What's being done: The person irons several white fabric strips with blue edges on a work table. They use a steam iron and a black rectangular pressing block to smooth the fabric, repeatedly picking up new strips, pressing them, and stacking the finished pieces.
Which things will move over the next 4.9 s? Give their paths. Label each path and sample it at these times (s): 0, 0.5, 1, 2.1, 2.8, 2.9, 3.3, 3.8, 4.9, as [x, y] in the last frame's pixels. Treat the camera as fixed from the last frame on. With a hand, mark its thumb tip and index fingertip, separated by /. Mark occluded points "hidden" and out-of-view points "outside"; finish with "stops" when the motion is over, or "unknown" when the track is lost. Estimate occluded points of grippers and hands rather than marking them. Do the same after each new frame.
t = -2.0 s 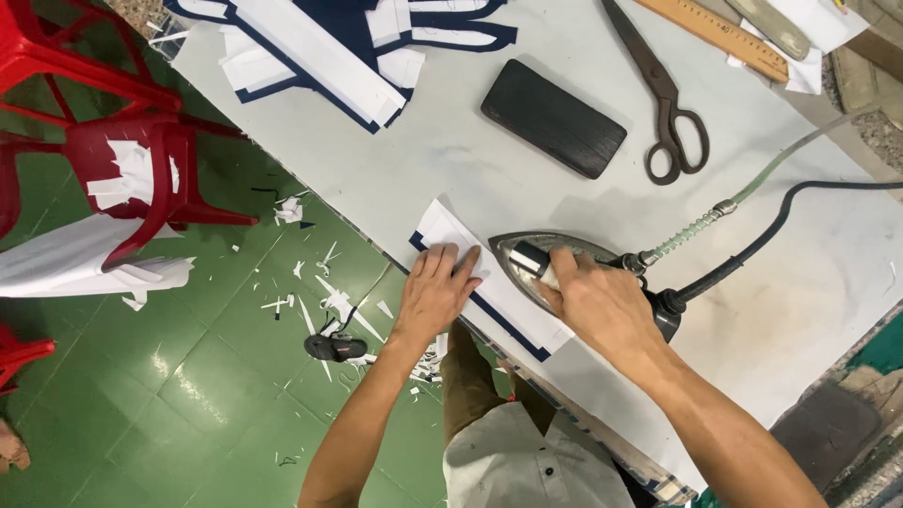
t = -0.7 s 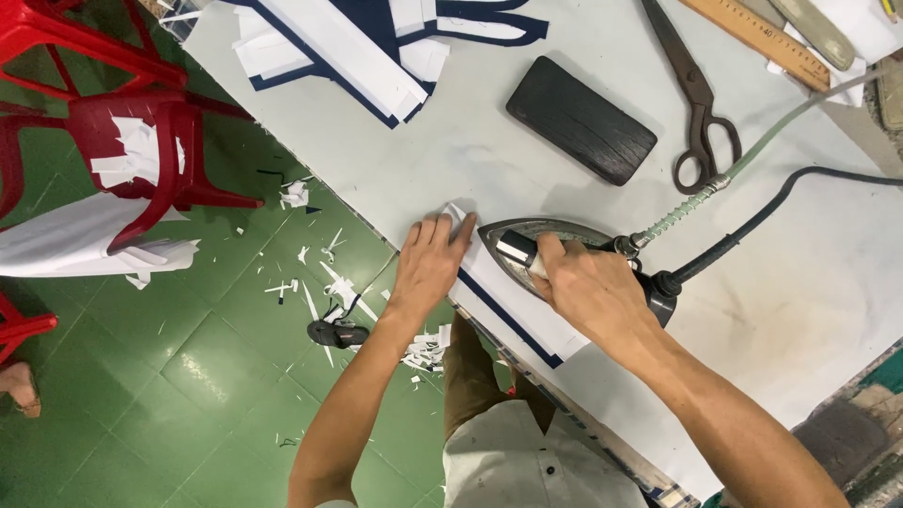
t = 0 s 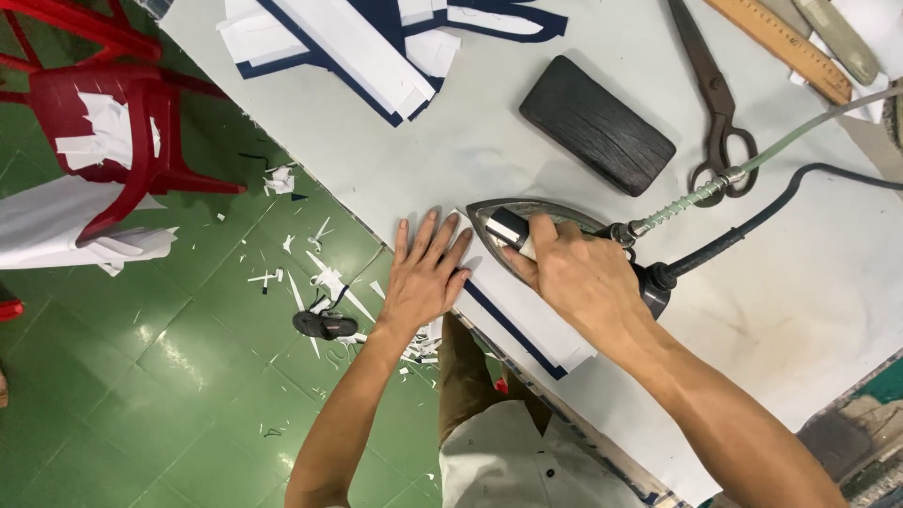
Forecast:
steam iron: [564, 251] [544, 237] [565, 230] [566, 253] [646, 343] [646, 341] [641, 328] [624, 316] outside
black rectangular pressing block: [597, 126] [597, 126] [593, 134] [426, 194] [467, 209] [439, 173] [405, 144] [403, 141] [579, 331]
left hand: [472, 269]/[473, 230] [430, 203]/[426, 166] [549, 155]/[605, 125] [417, 233]/[407, 182] [452, 238]/[487, 197] [426, 208]/[451, 160] [405, 183]/[404, 126] [403, 178]/[405, 125] [556, 349]/[601, 332]
right hand: [512, 259]/[543, 233] [485, 248]/[516, 232] [475, 248]/[498, 228] [482, 251]/[510, 232] [561, 339]/[586, 311] [560, 339]/[584, 308] [561, 328]/[586, 300] [542, 306]/[571, 290] [831, 490]/[850, 504]

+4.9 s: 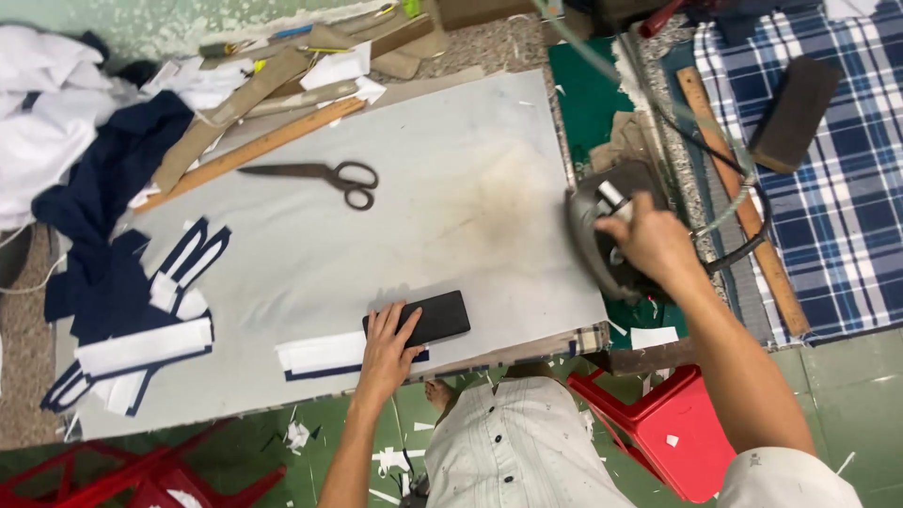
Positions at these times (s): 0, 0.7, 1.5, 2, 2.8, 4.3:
steam iron: [618, 233] [625, 227] [646, 228] stops
black rectangular pressing block: [418, 320] [484, 180] stops
white fabric strip with navy edge: [346, 354] [346, 354] [346, 354] [326, 341] [138, 367] [160, 348]
small navy fabric pieces: [106, 294] [106, 294] [106, 294] [106, 294] [106, 294] [197, 247]
left hand: [420, 343]/[422, 307] [468, 246]/[459, 221] [316, 360]/[289, 340] [188, 435]/[172, 424] [112, 411]/[94, 404] [78, 317]/[46, 306]
right hand: [587, 231]/[627, 218] [615, 196]/[649, 191] [434, 334]/[428, 313] [358, 356]/[366, 337] [205, 359]/[201, 343] [229, 285]/[244, 236]

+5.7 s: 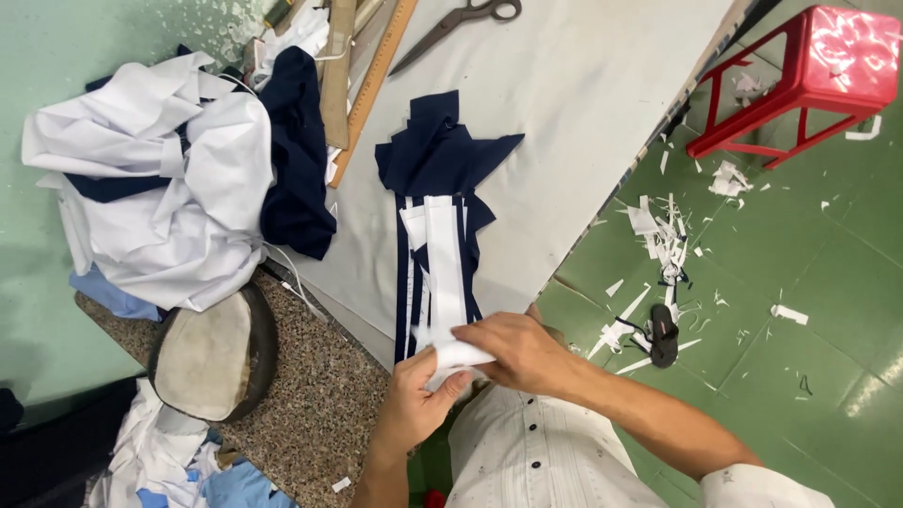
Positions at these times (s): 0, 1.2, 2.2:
stack of white and navy fabric strips: [432, 275] [443, 246] [462, 277]
small navy fabric pieces: [440, 152] [459, 43] [369, 276]
long plain white fabric piece: [454, 358] [492, 139] [459, 309]
left hand: [471, 375]/[469, 359] [463, 260]/[449, 276] [430, 304]/[422, 304]
right hand: [463, 363]/[457, 331] [495, 103]/[478, 81] [319, 191]/[293, 163]

